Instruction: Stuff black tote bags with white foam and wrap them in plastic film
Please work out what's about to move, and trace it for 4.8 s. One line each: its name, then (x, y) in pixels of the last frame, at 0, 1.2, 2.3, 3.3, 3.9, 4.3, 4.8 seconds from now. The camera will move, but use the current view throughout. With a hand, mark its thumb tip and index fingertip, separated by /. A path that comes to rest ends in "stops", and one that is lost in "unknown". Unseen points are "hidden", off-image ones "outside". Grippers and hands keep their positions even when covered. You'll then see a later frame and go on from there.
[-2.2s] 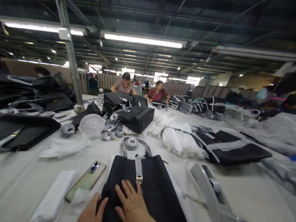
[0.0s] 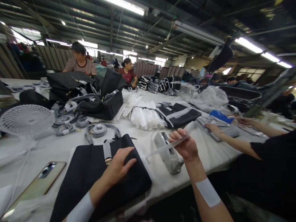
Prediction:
white foam strip: (169, 146) (158, 141) (109, 157) (110, 166) (110, 169) (113, 170) (104, 170)
left hand: (133, 159)/(134, 150) (152, 153)/(152, 156) (123, 187)/(126, 170) (105, 191)/(107, 177) (40, 197)/(49, 197) (53, 175)/(62, 174) (90, 167)/(98, 158)
right hand: (182, 130)/(185, 136) (162, 139)/(162, 139) (121, 155)/(123, 159) (94, 168)/(95, 172) (89, 175)/(91, 175) (91, 174)/(91, 175) (96, 172)/(93, 175)

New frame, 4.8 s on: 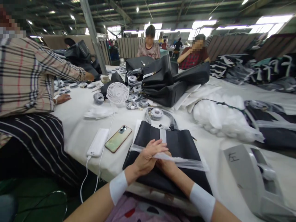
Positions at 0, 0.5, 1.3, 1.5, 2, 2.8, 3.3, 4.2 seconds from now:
white foam strip: (166, 158) (159, 158) (169, 158) (168, 163) (165, 161) (167, 160) (164, 160) (170, 164)
left hand: (156, 148)/(162, 144) (161, 155)/(164, 145) (164, 159)/(166, 149) (164, 157)/(166, 146) (164, 158)/(168, 149) (168, 161)/(178, 153) (169, 163)/(180, 155) (170, 167)/(182, 162)

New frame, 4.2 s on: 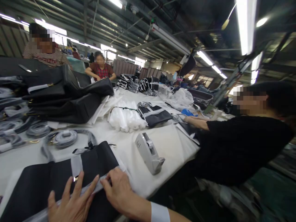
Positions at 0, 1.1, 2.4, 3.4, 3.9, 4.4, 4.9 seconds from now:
white foam strip: (86, 191) (73, 194) (76, 196) (75, 195) (67, 202) (66, 203) (73, 194)
piece of clear tape: hidden hidden hidden (154, 153) (163, 159) (166, 176) (116, 187)
left hand: (89, 192)/(99, 177) (92, 187)/(96, 171) (92, 202)/(103, 187) (94, 206)/(104, 188) (94, 205)/(102, 186) (94, 205)/(102, 186) (99, 202)/(102, 182)
right hand: (103, 181)/(106, 181) (105, 172)/(105, 170) (103, 201)/(103, 179) (153, 150)/(155, 156) (166, 158)/(166, 161) (166, 172)/(167, 178) (122, 187)/(123, 192)

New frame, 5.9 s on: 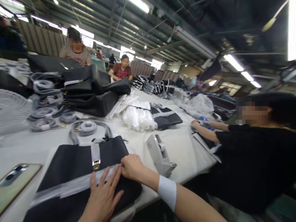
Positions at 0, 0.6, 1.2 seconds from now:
white foam strip: (86, 183) (94, 179) (95, 179)
right hand: (122, 168)/(124, 166) (127, 169)/(124, 156) (126, 166)/(132, 154)

